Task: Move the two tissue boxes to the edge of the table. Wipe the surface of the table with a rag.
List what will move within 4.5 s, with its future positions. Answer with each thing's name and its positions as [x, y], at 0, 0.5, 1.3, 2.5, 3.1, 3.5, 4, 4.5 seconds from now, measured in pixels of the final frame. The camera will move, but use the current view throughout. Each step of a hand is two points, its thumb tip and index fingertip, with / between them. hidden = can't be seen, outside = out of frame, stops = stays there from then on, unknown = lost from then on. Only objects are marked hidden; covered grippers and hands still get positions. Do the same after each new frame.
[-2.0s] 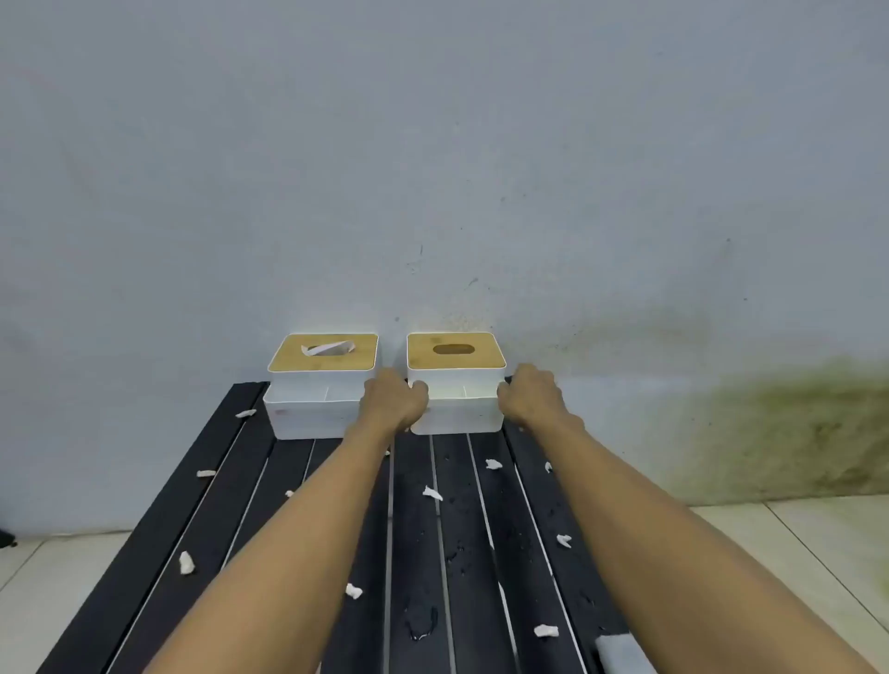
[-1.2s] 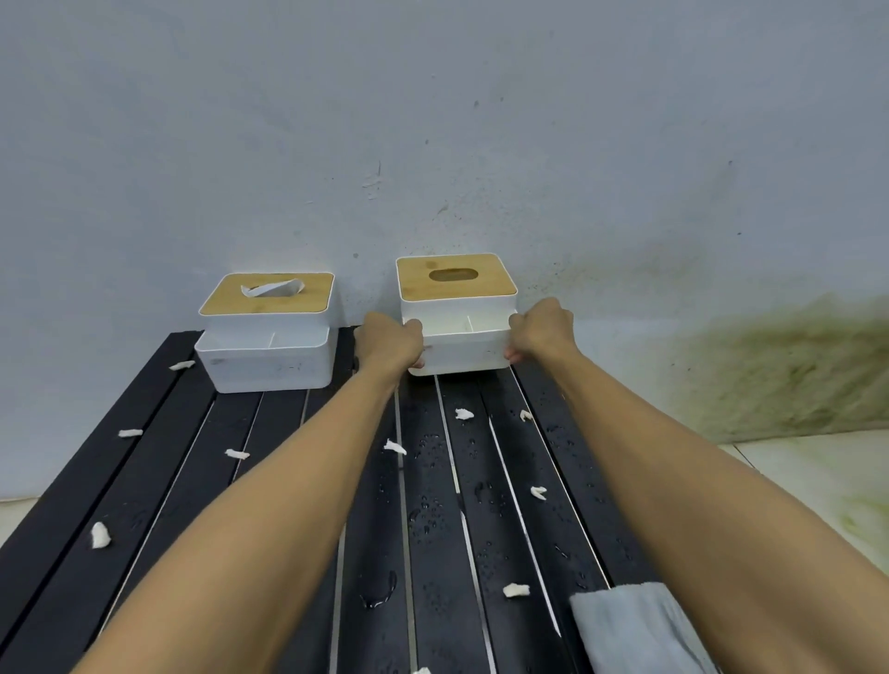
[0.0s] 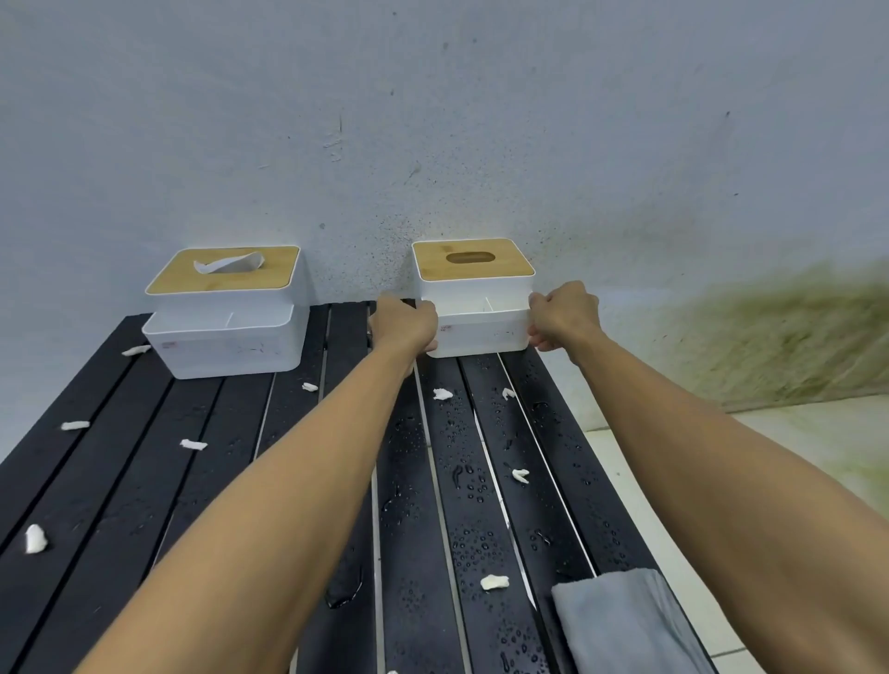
white tissue box with wooden lid, tissue sticking out: [226, 311] [226, 311] [248, 303] [354, 302] stops
grey rag: [628, 624] [628, 624] [628, 624] [628, 624] [628, 624] [628, 624] [592, 623] [608, 571]
left hand: [421, 303]/[415, 315] [202, 274]/[220, 280] [172, 321]/[188, 334] [293, 320]/[308, 331] [296, 328]/[294, 336] [320, 431]/[320, 420] outside outside/[332, 654]
right hand: [536, 297]/[537, 316] [406, 263]/[421, 269] [324, 314]/[322, 328] [427, 310]/[430, 315] [435, 307]/[439, 323] [466, 390]/[466, 406] outside/[605, 609] [586, 638]/[604, 539]

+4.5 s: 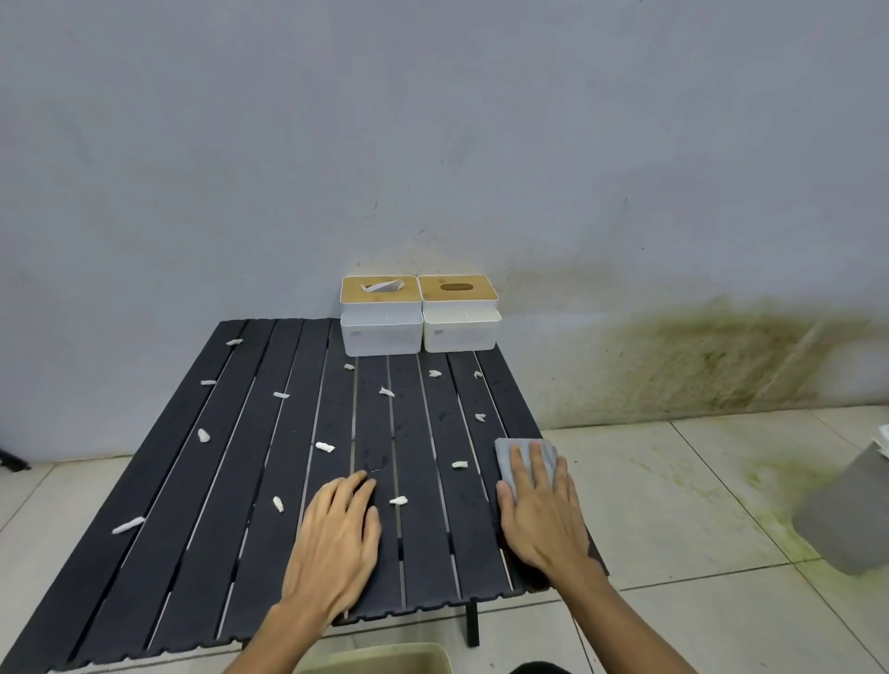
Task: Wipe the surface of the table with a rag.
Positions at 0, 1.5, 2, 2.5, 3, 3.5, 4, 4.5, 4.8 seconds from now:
grey rag: [526, 466] [459, 445] [484, 420] [447, 444] [492, 404] [519, 365] [431, 402] [465, 372] [405, 392]
left hand: [372, 510]/[372, 489] [366, 499]/[369, 476] [366, 498]/[372, 473] [370, 492]/[370, 465] [374, 480]/[369, 450] stops
right hand: [503, 478]/[521, 442] [472, 431]/[450, 443] [469, 437]/[463, 414] [447, 456]/[442, 429] [482, 411]/[486, 395] [516, 365]/[523, 355] [431, 405]/[418, 386] [446, 371]/[450, 365] [400, 399]/[390, 386]

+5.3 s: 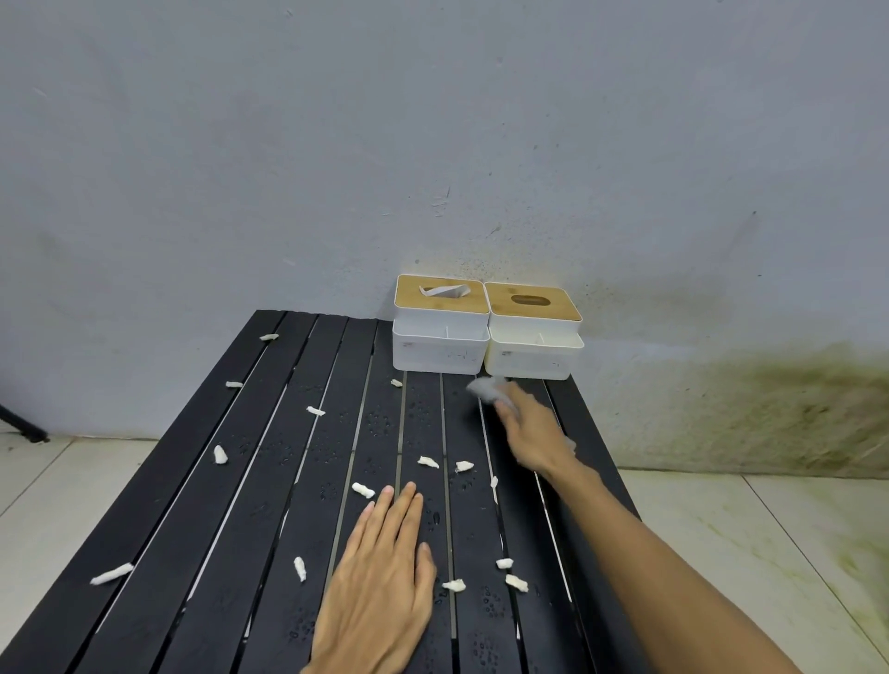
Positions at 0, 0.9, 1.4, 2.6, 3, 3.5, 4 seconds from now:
grey rag: [495, 396] [474, 394] [449, 405] [378, 396] [446, 408] [507, 420] [518, 410]
left hand: [423, 552]/[416, 506] [422, 551]/[414, 506] [418, 554]/[411, 507] [416, 553]/[406, 504] [414, 551]/[404, 496] [446, 436]/[441, 404] [504, 359]/[504, 335]
right hand: [499, 402]/[496, 382] [455, 399]/[454, 388] [465, 381]/[451, 392] [379, 395]/[374, 392] [459, 376]/[450, 394] [495, 448]/[493, 417] [514, 426]/[513, 393]

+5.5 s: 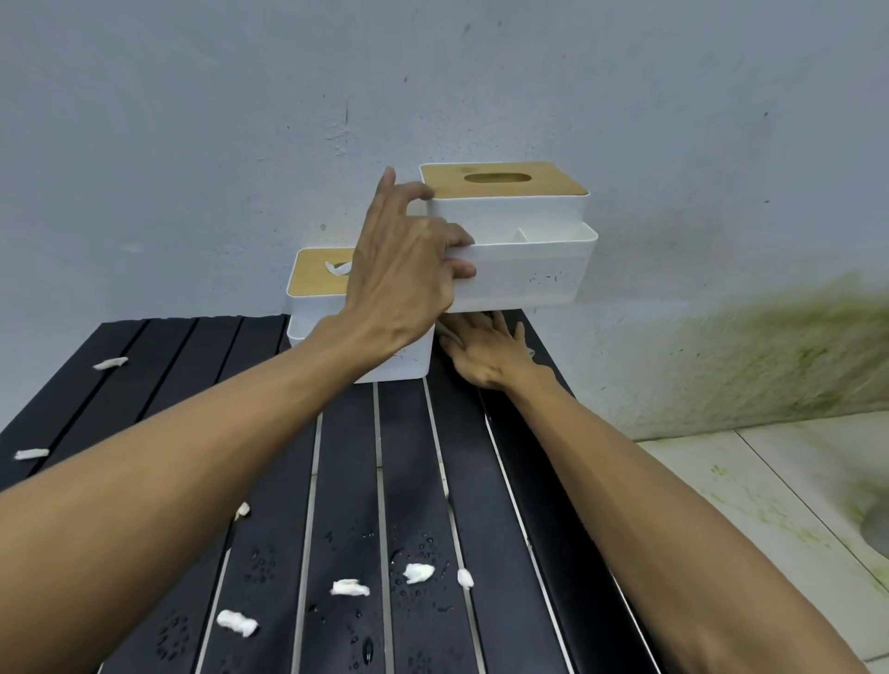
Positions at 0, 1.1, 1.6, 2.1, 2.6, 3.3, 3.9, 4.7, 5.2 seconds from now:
white tissue box with wooden lid, empty slot: [508, 236] [520, 248] [512, 306] [500, 310] stops
white tissue box with wooden lid, tissue sticking out: [328, 299] [328, 299] [328, 299] [328, 299] [328, 299] [352, 315] [274, 263] [231, 255] [243, 243]
grey rag: [451, 331] [499, 346] [553, 437] [552, 437] [529, 415] [434, 424] [374, 376] [264, 375] [300, 335]
left hand: [459, 253]/[454, 227] [472, 272]/[472, 251] [475, 336]/[472, 318] [466, 340]/[460, 324] [472, 336]/[466, 312] [332, 342]/[312, 335] [240, 282]/[214, 290] [192, 274]/[159, 280] [196, 262]/[165, 269]
right hand: [444, 338]/[444, 308] [509, 367]/[508, 335] [562, 485]/[548, 426] [563, 485]/[550, 424] [526, 451]/[522, 400] [434, 474]/[421, 417] [367, 409]/[370, 368] [265, 406]/[257, 366] [301, 338]/[313, 323]

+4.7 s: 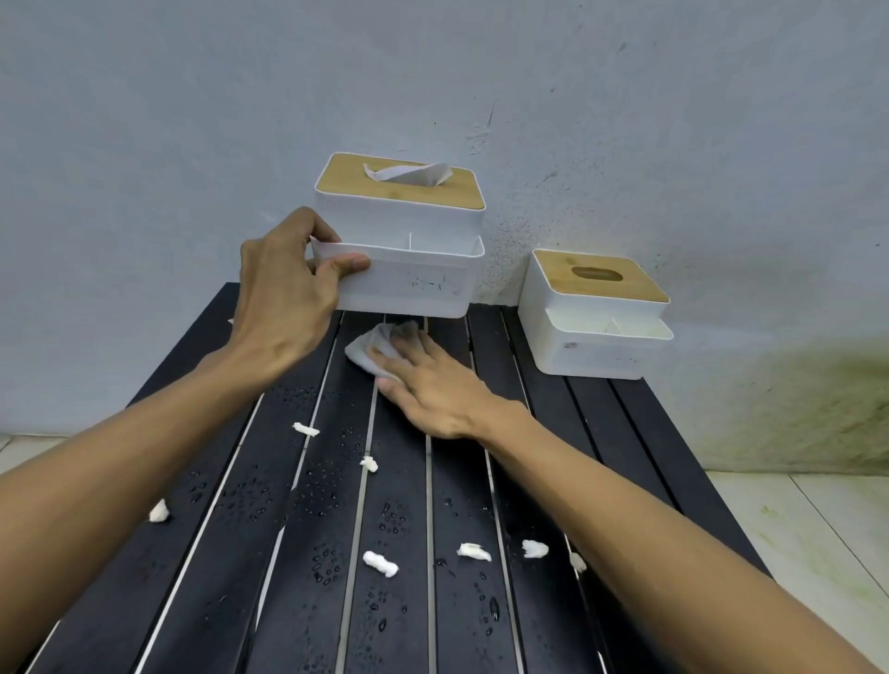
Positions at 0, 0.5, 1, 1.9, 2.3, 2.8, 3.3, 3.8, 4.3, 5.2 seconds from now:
white tissue box with wooden lid, tissue sticking out: [400, 236] [408, 227] [409, 224] [478, 295] [481, 304] stops
grey rag: [382, 349] [403, 317] [446, 316] [432, 406] [436, 411] [401, 393] [354, 368] [323, 384] [292, 389] [191, 322]
left hand: [364, 249]/[338, 251] [371, 239]/[342, 242] [368, 238]/[341, 238] [453, 314]/[435, 315] [463, 326]/[439, 327] [300, 292]/[302, 288] [85, 436]/[99, 478] [101, 431]/[125, 436] [117, 435]/[129, 393] [118, 424]/[122, 387]
right hand: [383, 378]/[373, 341] [407, 320]/[412, 308] [444, 327]/[451, 318] [436, 442]/[419, 396] [436, 443]/[417, 397] [415, 426]/[402, 381] [354, 391]/[362, 363] [333, 404]/[328, 366] [307, 405]/[291, 371] [202, 338]/[171, 330]

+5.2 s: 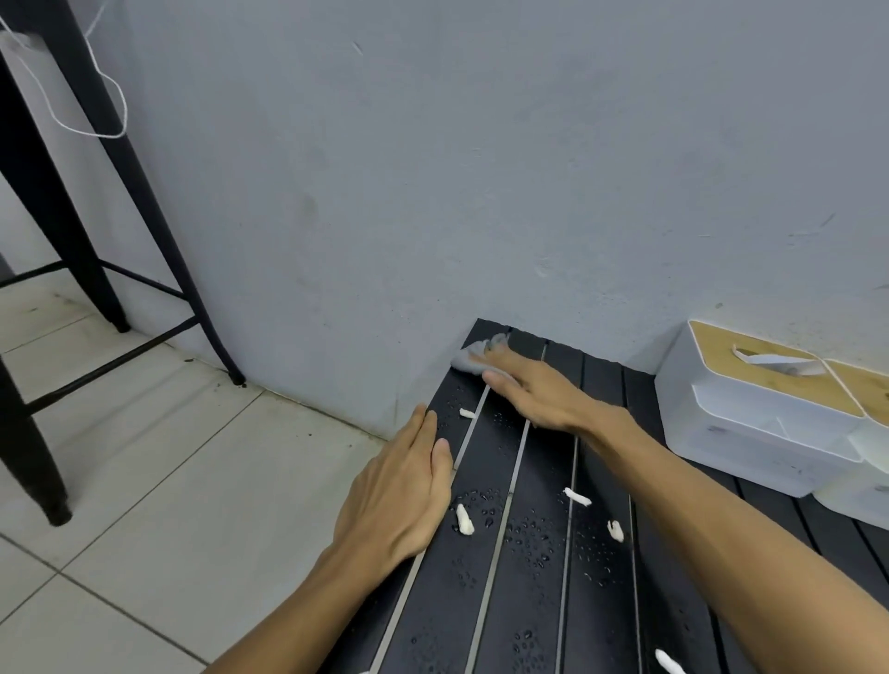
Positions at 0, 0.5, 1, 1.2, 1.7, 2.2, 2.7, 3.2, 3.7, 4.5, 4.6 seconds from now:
grey rag: [479, 356] [474, 333] [498, 405] [510, 361] [484, 480] [490, 403] [499, 488] [563, 459] [649, 465] [643, 503] [596, 440]
left hand: [443, 436]/[432, 400] [432, 440]/[432, 392] [430, 437]/[413, 380] [432, 441]/[413, 383] [423, 417]/[403, 367] [418, 419]/[405, 369] [422, 417]/[413, 370] [428, 422]/[422, 376] stops
right hand: [487, 373]/[460, 358] [477, 344]/[473, 330] [515, 394]/[487, 386] [517, 346]/[498, 335] [509, 467]/[484, 465] [491, 423]/[478, 408] [524, 476]/[503, 476] [582, 489]/[555, 468] [678, 430]/[646, 426] [658, 465]/[626, 463] [622, 442]/[595, 434]

